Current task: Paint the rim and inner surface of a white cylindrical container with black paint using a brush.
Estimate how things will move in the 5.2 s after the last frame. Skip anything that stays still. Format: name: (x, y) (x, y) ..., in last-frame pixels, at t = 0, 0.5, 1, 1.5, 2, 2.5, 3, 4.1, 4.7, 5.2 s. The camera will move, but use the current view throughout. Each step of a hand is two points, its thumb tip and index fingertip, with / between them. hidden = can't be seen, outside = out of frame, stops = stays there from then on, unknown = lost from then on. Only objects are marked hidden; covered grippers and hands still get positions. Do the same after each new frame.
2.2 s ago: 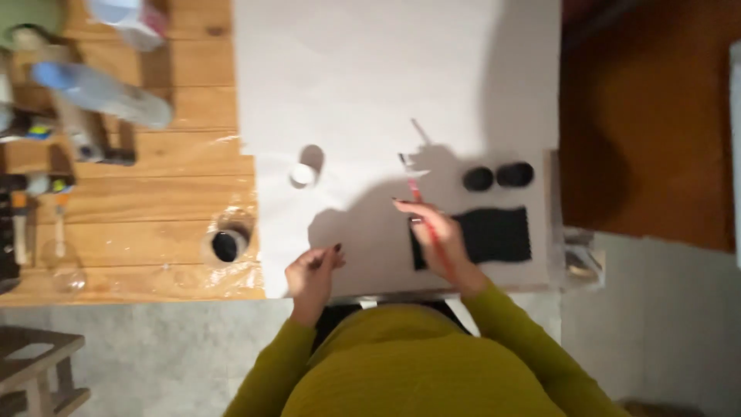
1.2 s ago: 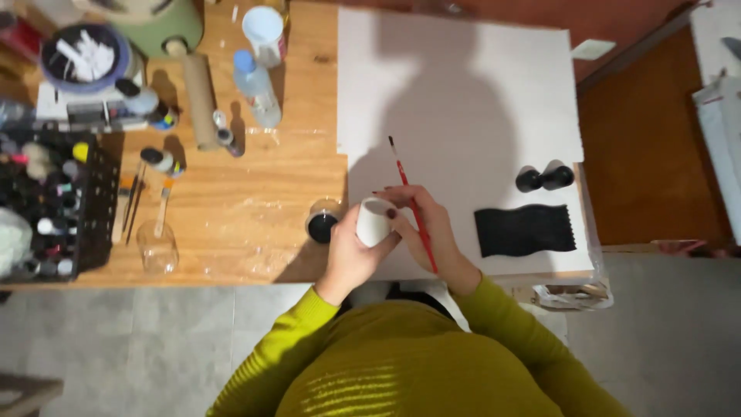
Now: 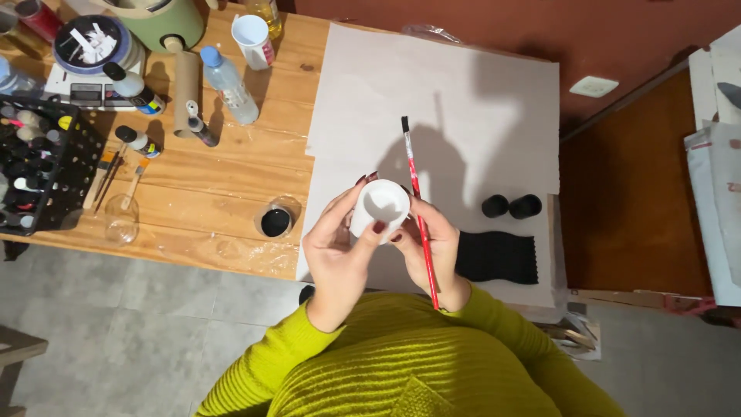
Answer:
white cylindrical container: (379, 211) (351, 207) (341, 239) (341, 229) (376, 209) (374, 240) (337, 261) (330, 236) (343, 248) (340, 257)
red-handled paintbrush: (420, 213) (381, 216) (377, 206) (390, 196) (436, 181) (402, 207) (393, 258) (377, 218) (397, 204) (390, 212)
left hand: (382, 221)/(365, 183) (325, 197)/(368, 177) (349, 224)/(368, 205) (344, 222)/(368, 220) (347, 254)/(349, 229) (383, 255)/(391, 234) (349, 282)/(355, 236) (362, 248)/(332, 209) (341, 263)/(349, 192) (326, 265)/(352, 222)
right hand: (394, 233)/(401, 197) (351, 231)/(362, 206) (353, 264)/(353, 212) (356, 251)/(361, 190) (379, 243)/(407, 181) (375, 266)/(381, 186) (359, 288)/(363, 265) (353, 262)/(356, 211) (357, 253)/(357, 217) (355, 262)/(353, 227)

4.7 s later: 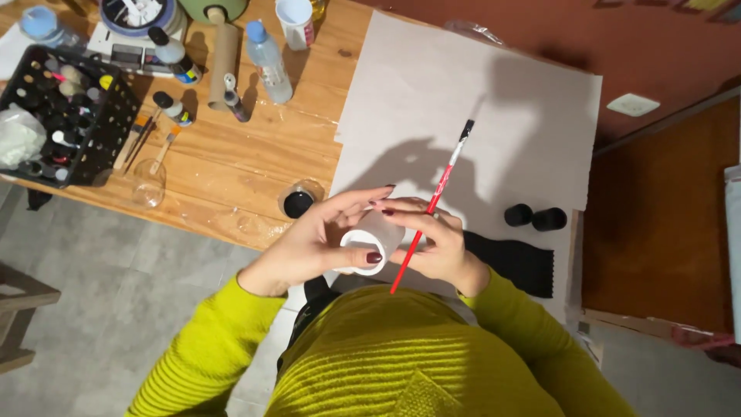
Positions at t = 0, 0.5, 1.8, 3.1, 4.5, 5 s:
white cylindrical container: (370, 243) (365, 251) (253, 255) (272, 223) (274, 219) (229, 227)
red-handled paintbrush: (432, 206) (422, 212) (322, 203) (351, 278) (373, 266) (331, 194)
left hand: (372, 259)/(387, 188) (356, 259)/(387, 218) (266, 265)/(257, 242) (276, 239)/(268, 199) (285, 224)/(269, 197) (249, 241)/(237, 218)
right hand: (384, 249)/(390, 214) (380, 259)/(384, 223) (313, 205)/(313, 203) (337, 264)/(319, 258) (343, 251)/(332, 244) (322, 199)/(319, 200)

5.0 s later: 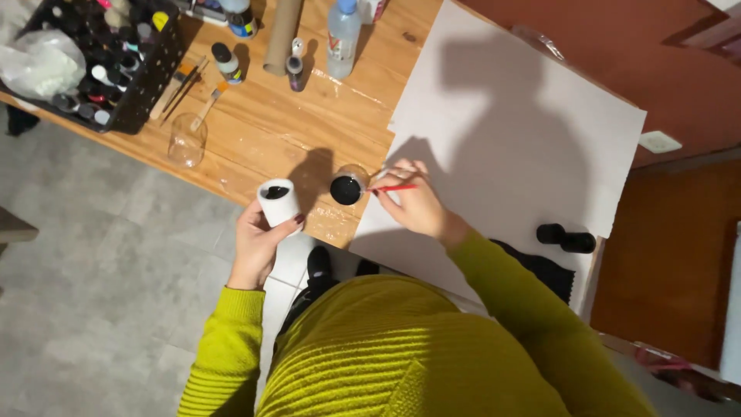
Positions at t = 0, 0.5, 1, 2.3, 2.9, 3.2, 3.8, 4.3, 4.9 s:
white cylindrical container: (279, 205) (291, 231) (323, 238) (332, 237) (333, 236) (336, 235) (328, 218) (348, 242) (345, 249)
red-handled paintbrush: (390, 188) (364, 176) (441, 298) (449, 298) (460, 289) (451, 305) (522, 228) (477, 278) (463, 315)
left hand: (299, 223)/(287, 197) (294, 244)/(293, 214) (335, 259)/(333, 216) (335, 246)/(345, 215) (337, 242)/(346, 215) (338, 242)/(347, 213) (344, 248)/(339, 207) (357, 274)/(366, 229) (352, 276)/(366, 235)
right hand: (380, 192)/(377, 192) (359, 183)/(355, 182) (420, 281)/(410, 276) (421, 279)/(414, 274) (430, 279)/(425, 272) (424, 280)/(415, 273) (496, 232)/(483, 227) (467, 263)/(450, 265) (433, 295)/(417, 279)

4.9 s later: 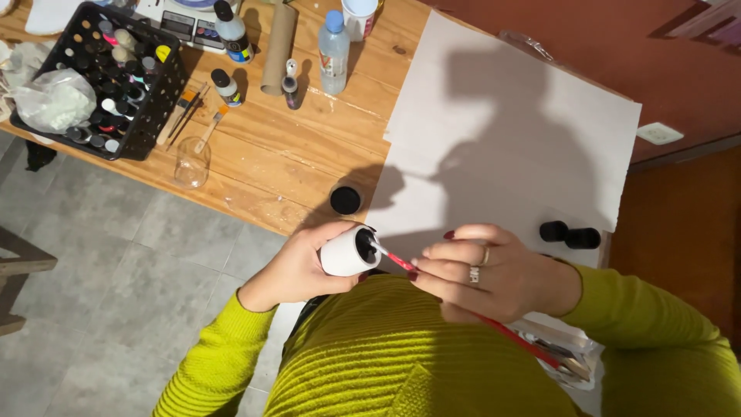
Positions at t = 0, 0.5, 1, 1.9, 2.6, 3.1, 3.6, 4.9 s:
white cylindrical container: (350, 251) (354, 248) (305, 221) (330, 245) (337, 246) (339, 245) (318, 230) (327, 244)
red-handled paintbrush: (465, 307) (469, 302) (455, 200) (455, 292) (448, 303) (459, 293) (486, 208) (434, 299)
left hand: (358, 278)/(369, 237) (358, 263)/(365, 219) (328, 240)/(323, 210) (341, 264)/(339, 220) (346, 262)/(347, 217) (343, 262)/(348, 217) (337, 254)/(326, 206) (333, 262)/(323, 223)
right hand: (436, 289)/(419, 275) (446, 282)/(428, 276) (440, 198)/(433, 196) (442, 294)/(428, 276) (425, 285)/(412, 279) (435, 274)/(422, 268) (467, 202)/(454, 196) (416, 282)/(406, 280)

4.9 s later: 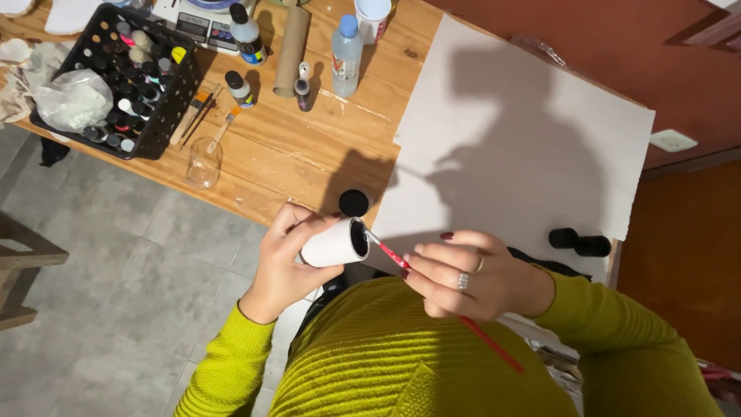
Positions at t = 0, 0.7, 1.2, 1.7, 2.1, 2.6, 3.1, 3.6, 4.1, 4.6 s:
white cylindrical container: (336, 243) (338, 244) (342, 245) (333, 228) stops
red-handled paintbrush: (442, 300) (455, 299) (455, 307) (461, 285) (468, 288) (462, 289) (456, 293) (470, 286) (477, 277) (474, 276)
left hand: (341, 261)/(332, 222) (342, 260)/(332, 223) (345, 260)/(337, 223) (346, 235)/(324, 205) (346, 232)/(323, 204) (340, 229)/(327, 210) (339, 229)/(327, 209) (340, 229)/(323, 220) stops
right hand: (424, 283)/(415, 280) (435, 287)/(424, 280) (430, 283)/(418, 282) (454, 275)/(436, 268) (451, 276)/(436, 272) (453, 275)/(437, 271) (449, 280)/(431, 273) (458, 270)/(438, 269) (466, 272)/(443, 272) (463, 269)/(444, 270)

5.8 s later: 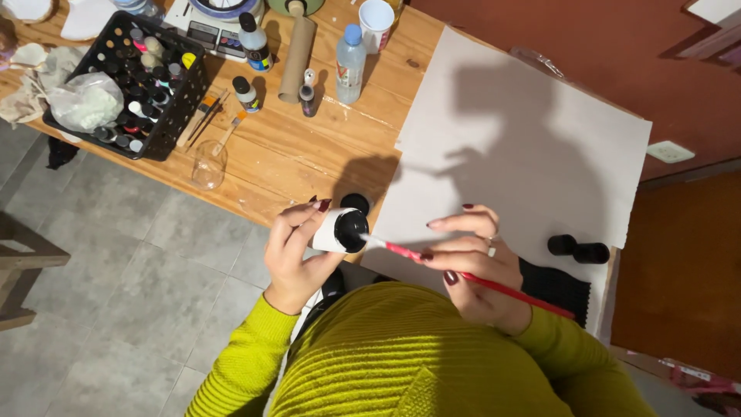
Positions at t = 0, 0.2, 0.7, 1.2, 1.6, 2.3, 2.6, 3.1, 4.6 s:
red-handled paintbrush: (465, 276) (465, 284) (471, 286) (453, 291) (461, 286) (481, 291) (457, 285) (454, 294) (462, 300)
left hand: (347, 232)/(324, 214) (344, 230)/(323, 209) (345, 232)/(324, 211) (353, 241)/(334, 211) (355, 240)/(333, 213) (355, 242)/(332, 212) (359, 248)/(337, 211) (359, 249)/(340, 212) (357, 245)/(344, 216)
right hand: (446, 268)/(433, 268) (439, 276)/(422, 272) (445, 279)/(429, 281) (445, 282)/(425, 282) (443, 280)/(426, 272) (458, 276)/(443, 271) (436, 267)/(422, 257) (436, 271)/(423, 263) (442, 274)/(431, 264)

